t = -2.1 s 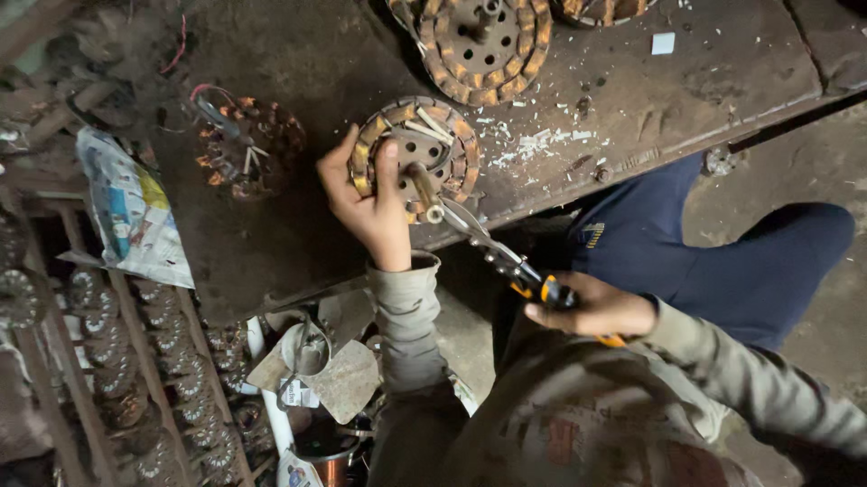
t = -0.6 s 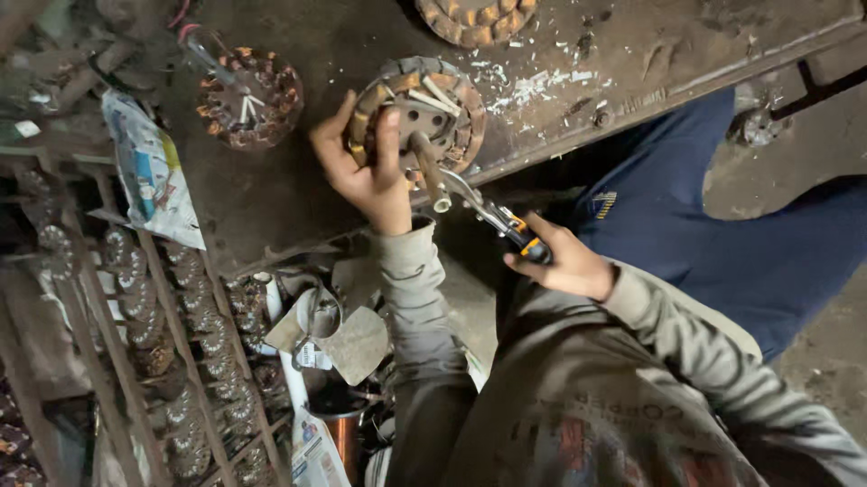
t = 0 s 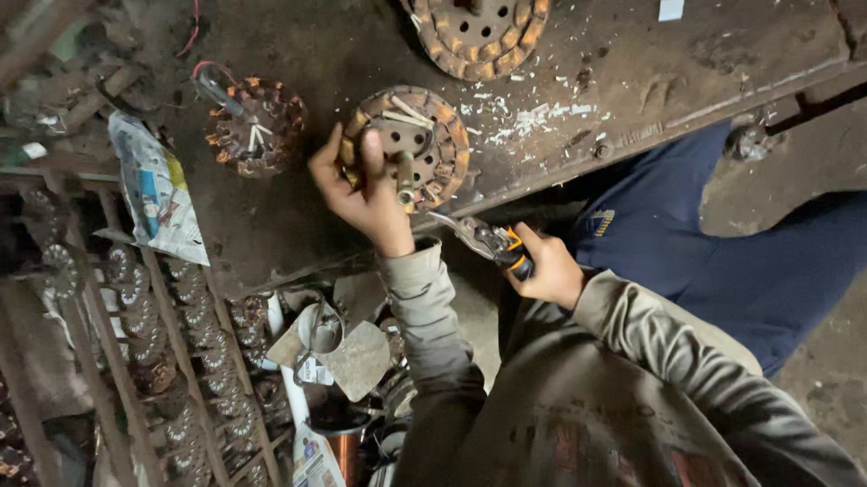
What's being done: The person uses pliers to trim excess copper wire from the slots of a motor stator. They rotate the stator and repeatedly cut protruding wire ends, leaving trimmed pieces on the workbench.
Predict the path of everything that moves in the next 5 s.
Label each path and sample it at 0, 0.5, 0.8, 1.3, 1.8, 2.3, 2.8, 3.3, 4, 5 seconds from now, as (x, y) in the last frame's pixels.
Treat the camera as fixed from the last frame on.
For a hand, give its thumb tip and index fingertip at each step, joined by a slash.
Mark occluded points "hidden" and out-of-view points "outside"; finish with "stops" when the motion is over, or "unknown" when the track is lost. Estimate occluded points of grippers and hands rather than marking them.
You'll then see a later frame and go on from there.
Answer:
snips with black and orange handles: (499, 246) (521, 265) (506, 246) (491, 256) (600, 247) (635, 221) (758, 181) (739, 208) (710, 225) (748, 178)
copper-wound stator with white sleeves: (405, 149) (406, 151) (412, 148) (407, 142) (390, 137) stops
copper-wound stator with perforated hub: (481, 20) (481, 20) (481, 20) (481, 20) (481, 20) (481, 20) (481, 20) (481, 20) (536, 69) (551, 88)
left hand: (369, 141)/(345, 132) (375, 141)/(345, 132) (386, 138)/(352, 129) (371, 125)/(349, 119) (478, 228)/(442, 199) (704, 249)/(669, 211) (398, 179)/(399, 123) unknown
right hand: (505, 270)/(511, 237) (519, 308)/(528, 254) (515, 283)/(527, 233) (507, 283)/(513, 244) (569, 283)/(586, 239) (658, 265)/(669, 213) (691, 251)/(701, 236) (700, 275)/(703, 284) (708, 282)/(720, 289) (814, 221)/(856, 238)

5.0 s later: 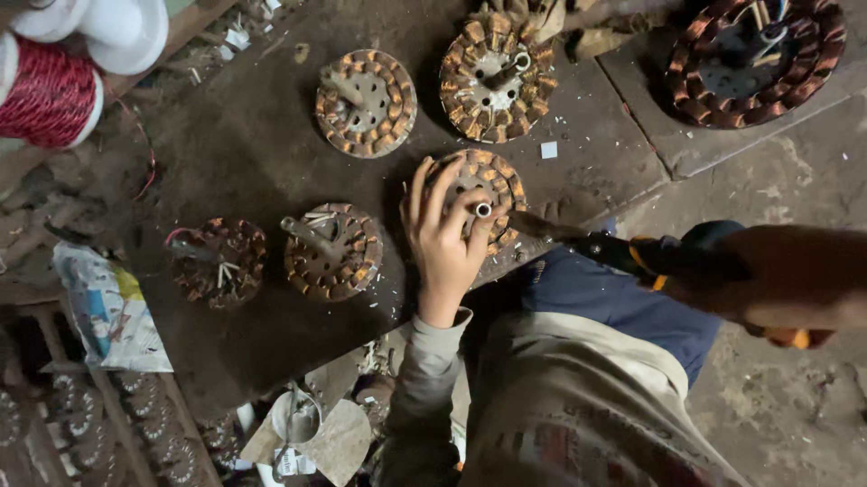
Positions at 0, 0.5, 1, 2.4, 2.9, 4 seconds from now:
snips with black and orange handles: (637, 260) (638, 245) (618, 246) (605, 258) (605, 249) (567, 283)
copper-wound stator with perforated hub: (471, 203) (477, 197) (475, 198) (469, 186) (465, 187) (488, 224)
left hand: (498, 205)/(482, 199) (484, 204)/(473, 199) (479, 198)/(465, 205) (477, 202)/(467, 211) (472, 203)/(464, 212) (470, 204)/(476, 196)
right hand: (687, 295)/(721, 302) (685, 288)/(707, 295) (682, 278)/(678, 266) (654, 304)/(646, 247) (643, 285)/(632, 240) (600, 316)/(601, 267)

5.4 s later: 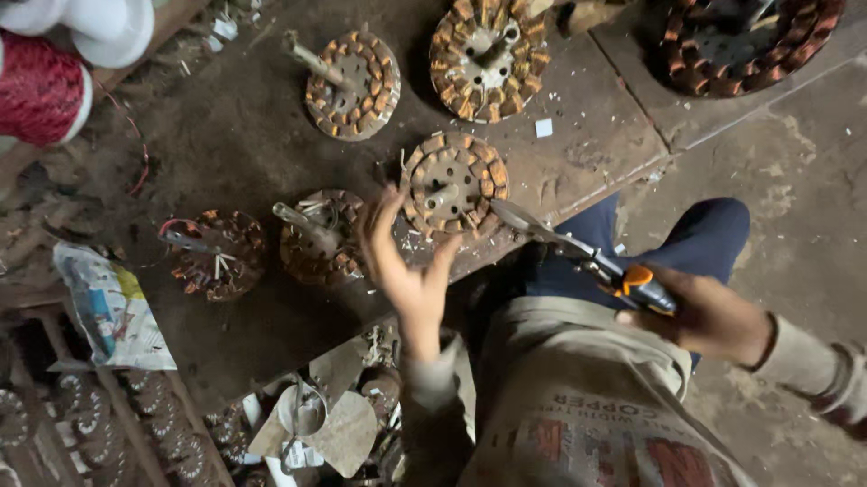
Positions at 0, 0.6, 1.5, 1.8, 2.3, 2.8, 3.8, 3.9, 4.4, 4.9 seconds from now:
snips with black and orange handles: (610, 273) (600, 249) (601, 265) (586, 279) (598, 241) (586, 268) (623, 250) (622, 253) (611, 247) (583, 251)
copper-wound stator with perforated hub: (454, 185) (438, 169) (439, 168) (437, 163) (442, 163) (452, 158) (446, 166) stops
left hand: (455, 228)/(415, 200) (445, 189)/(441, 173) (445, 185)/(445, 175) (444, 186)/(442, 171) (446, 184)/(445, 171) (454, 175)/(452, 160) (455, 167)/(454, 153) (455, 171)/(456, 153) (449, 175)/(458, 162) (451, 164)/(459, 148)
right hand: (618, 328)/(611, 278) (618, 303)/(629, 292) (615, 310)/(620, 287) (597, 317)/(615, 296) (615, 283)/(622, 267) (585, 311)/(591, 307) (642, 298)/(666, 292) (642, 298)/(666, 307) (617, 282)/(651, 295) (598, 289)/(604, 295)

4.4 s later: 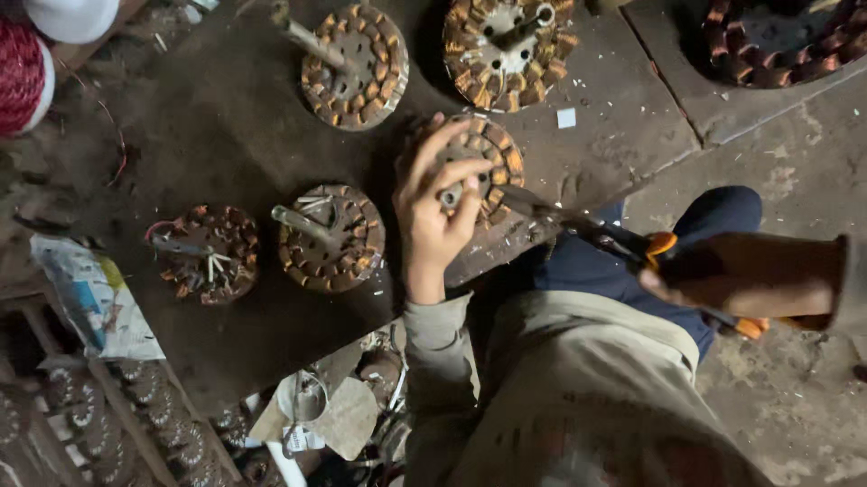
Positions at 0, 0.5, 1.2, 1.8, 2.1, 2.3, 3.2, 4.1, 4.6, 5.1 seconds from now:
snips with black and orange handles: (631, 250) (599, 252) (497, 289) (583, 303) (573, 283) (566, 265) (581, 286) (562, 279) (548, 273) (536, 268)
copper-wound stator with perforated hub: (466, 170) (466, 172) (485, 159) (483, 173) (485, 170) (485, 171) (473, 163) (482, 175) (469, 151) (469, 151)
left hand: (469, 179)/(481, 165) (473, 167)/(483, 149) (490, 153)/(507, 117) (490, 163)/(513, 136) (490, 166)/(512, 141) (492, 168)/(513, 145) (479, 152)/(501, 114) (497, 166)/(496, 133) (563, 301)/(586, 292) (540, 303)/(577, 295)
right hand: (637, 289)/(670, 302) (615, 294)/(618, 298) (506, 348)/(499, 328) (595, 354)/(592, 361) (578, 329)/(578, 334) (569, 312)/(567, 307) (597, 334)/(585, 338) (571, 314)/(563, 319) (559, 327)/(540, 328) (549, 336)/(531, 333)

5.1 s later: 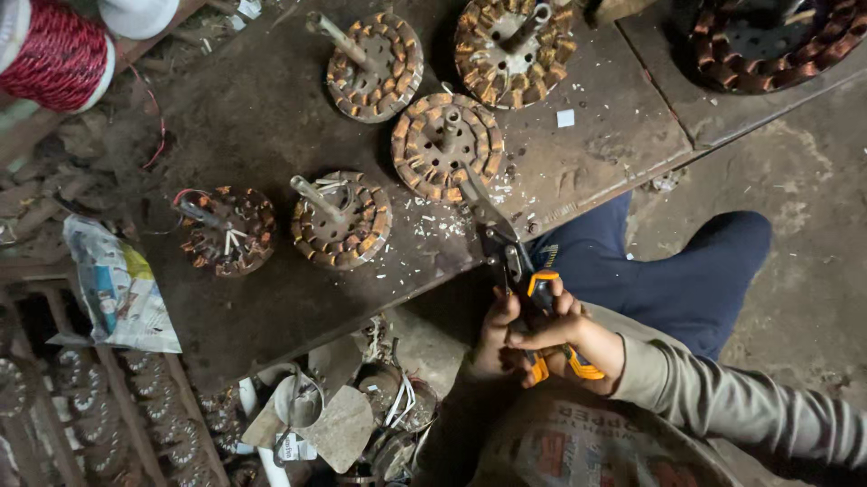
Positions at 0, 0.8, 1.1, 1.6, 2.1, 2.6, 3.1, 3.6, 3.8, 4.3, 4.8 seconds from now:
snips with black and orange handles: (518, 271) (512, 270) (508, 291) (509, 261) (548, 273) (568, 259) (565, 254) (539, 257) (538, 253) (527, 259) (533, 244)
copper-wound stator with perforated hub: (447, 147) (447, 147) (447, 147) (447, 147) (447, 147) (452, 139) (451, 144) (443, 143) (434, 139) (440, 127) (440, 127)
left hand: (516, 297)/(553, 295) (521, 288)/(537, 302) (500, 317)/(536, 307) (517, 283)/(538, 294) (567, 310)/(576, 287) (469, 138)/(449, 113) (440, 148)/(444, 146) (443, 143)/(440, 142) (435, 143)/(434, 142) (486, 263)/(475, 248) (540, 264)/(545, 255)
right hand: (529, 341)/(513, 340) (510, 339)/(516, 340) (515, 347)/(516, 350) (508, 322)/(514, 318) (567, 348)/(554, 346) (603, 325)/(607, 340) (591, 314)/(589, 322) (562, 305)/(554, 308) (564, 303)/(550, 298) (550, 307)/(534, 316) (532, 307)/(525, 312)

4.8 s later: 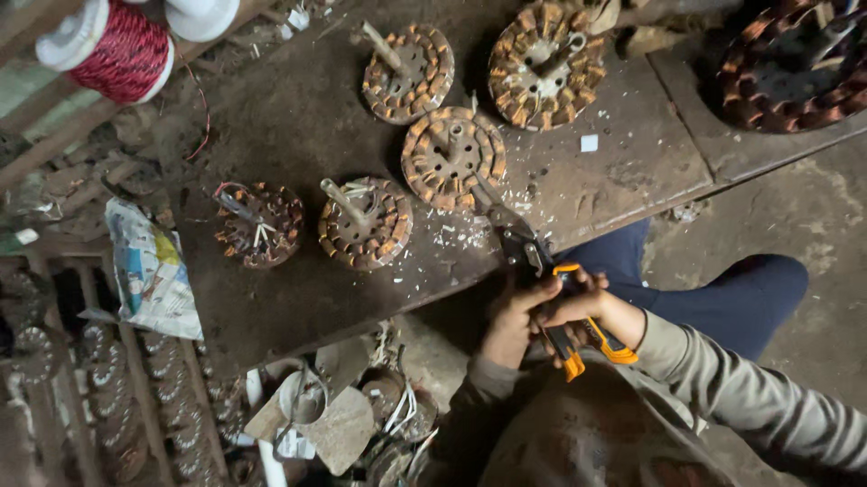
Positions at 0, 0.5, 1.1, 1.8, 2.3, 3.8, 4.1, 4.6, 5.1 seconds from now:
snips with black and orange handles: (539, 268) (534, 273) (532, 269) (521, 276) (550, 288) (556, 269) (566, 262) (539, 283) (520, 289)
copper-wound stator with perforated hub: (454, 158) (454, 158) (454, 158) (454, 158) (454, 158) (462, 144) (458, 147) (464, 138) (472, 143)
left hand: (545, 288)/(550, 280) (522, 306)/(578, 286) (541, 293)/(560, 310) (524, 283)/(545, 298) (552, 310)/(579, 296) (447, 151)/(458, 160) (454, 150)/(458, 159) (461, 145)/(465, 148) (455, 145)/(462, 150)
right hand: (535, 330)/(528, 335) (555, 354)/(544, 356) (535, 365)/(533, 355) (516, 338)/(539, 351) (549, 339)/(544, 342) (579, 313)/(586, 332) (583, 296)/(593, 321) (570, 350)/(554, 334) (541, 357)/(527, 344)

